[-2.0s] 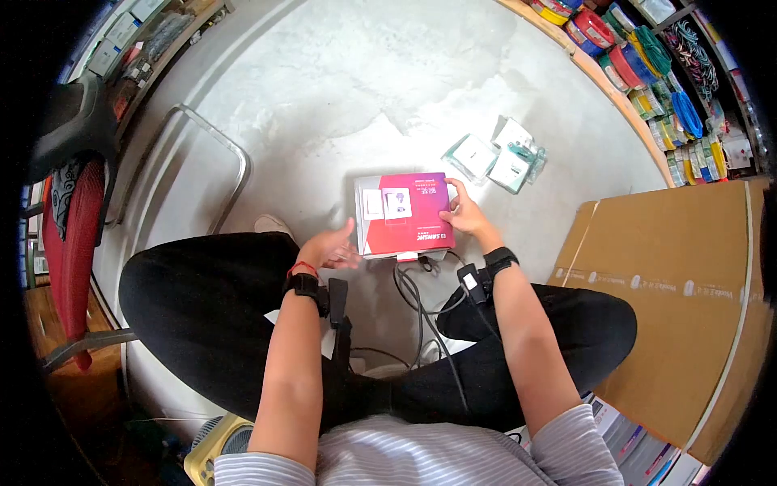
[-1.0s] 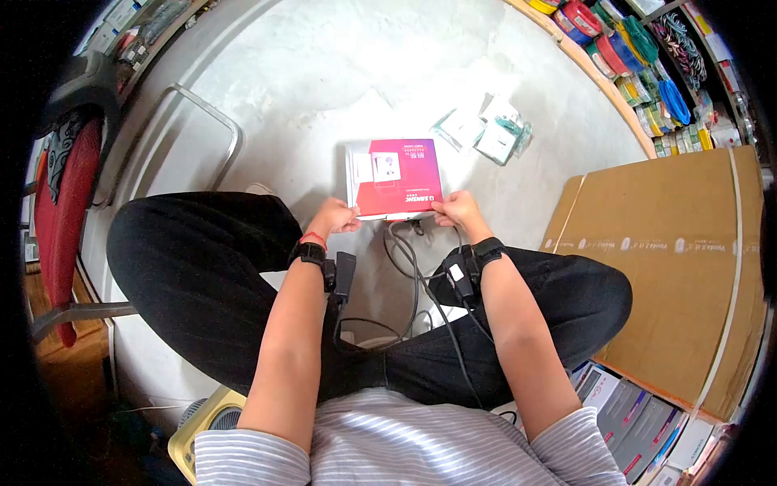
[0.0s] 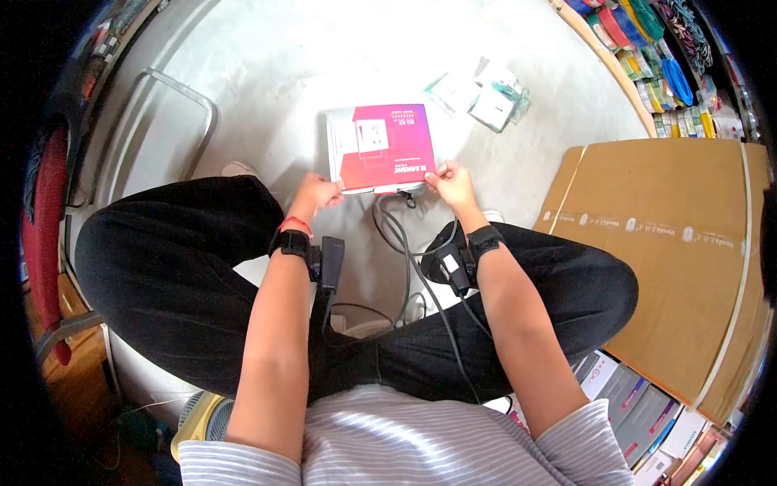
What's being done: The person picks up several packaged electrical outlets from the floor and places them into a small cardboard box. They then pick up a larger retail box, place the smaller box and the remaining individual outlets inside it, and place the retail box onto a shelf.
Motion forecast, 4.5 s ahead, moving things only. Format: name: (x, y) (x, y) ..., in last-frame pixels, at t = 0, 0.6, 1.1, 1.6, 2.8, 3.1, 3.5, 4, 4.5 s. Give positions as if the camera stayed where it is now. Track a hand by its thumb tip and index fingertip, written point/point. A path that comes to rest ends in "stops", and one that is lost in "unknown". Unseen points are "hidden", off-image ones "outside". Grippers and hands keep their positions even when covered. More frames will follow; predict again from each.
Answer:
pink retail box with socket picture: (380, 148) (380, 149) (378, 147) (379, 146) (379, 147) (402, 70) hidden hidden hidden
left hand: (342, 183)/(336, 189) (342, 182)/(337, 188) (341, 184)/(335, 196) (343, 182)/(338, 197) (344, 137)/(326, 151) (350, 65)/(344, 83) unknown
right hand: (425, 175)/(434, 178) (423, 172)/(430, 175) (420, 181)/(430, 190) (381, 179)/(379, 195) (424, 125)/(423, 136) (446, 66)/(454, 67) unknown

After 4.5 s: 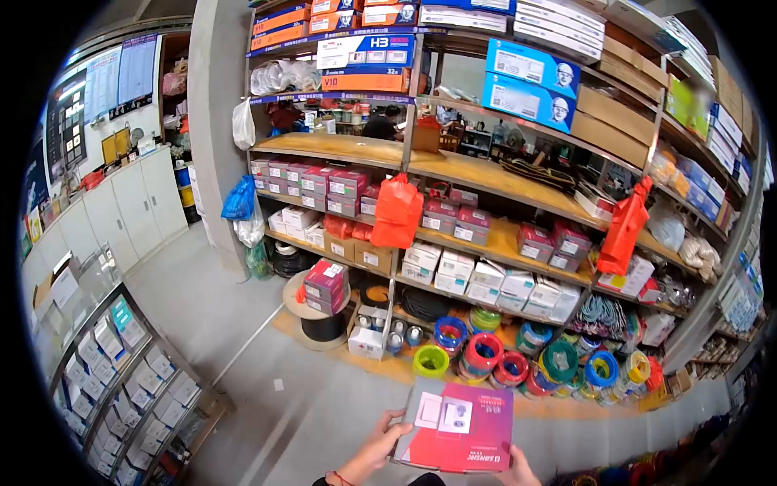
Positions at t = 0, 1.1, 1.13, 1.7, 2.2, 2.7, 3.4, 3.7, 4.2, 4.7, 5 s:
pink retail box with socket picture: (458, 426) (454, 205) (455, 203) (442, 201) (442, 202) (442, 207) (430, 198) (412, 196) stops
bunch of red plastic bags: (397, 213) (397, 213) (397, 213) (397, 213) (397, 213) (389, 210) (384, 207) (381, 206) (383, 208) (398, 206) (397, 212)
left hand: (410, 425)/(406, 414) (308, 252)/(308, 254) (304, 254)/(304, 256) (306, 251)/(308, 256) (361, 214)/(363, 216) (414, 199)/(414, 196) (401, 201)/(400, 202) (399, 200)/(398, 201) (402, 202)/(406, 201) (410, 220)/(415, 214) (434, 234)/(437, 231)
right hand: (506, 448)/(489, 447) (456, 208)/(452, 216) (455, 205)/(450, 212) (436, 193)/(441, 203) (439, 195)/(443, 210) (459, 197)/(457, 215) (445, 190)/(443, 195) (418, 186)/(417, 193) (427, 197)/(423, 207) (567, 217)/(569, 222) (618, 276)/(623, 283)

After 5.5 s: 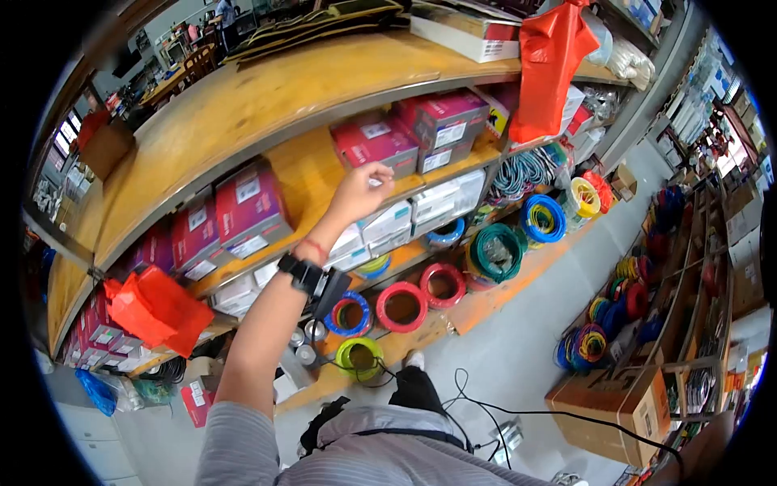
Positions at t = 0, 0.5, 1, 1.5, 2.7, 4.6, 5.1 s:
pink retail box with switch drawings: (443, 118) (452, 113) (478, 131) (507, 217) outside hidden hidden
left hand: (392, 184)/(389, 177) (437, 104)/(434, 141) (478, 149)/(475, 168) (483, 267)/(465, 244) outside unknown
right hand: (704, 383)/(704, 376) (707, 345)/(705, 340) (559, 209)/(536, 211) (521, 262)/(504, 252) unknown

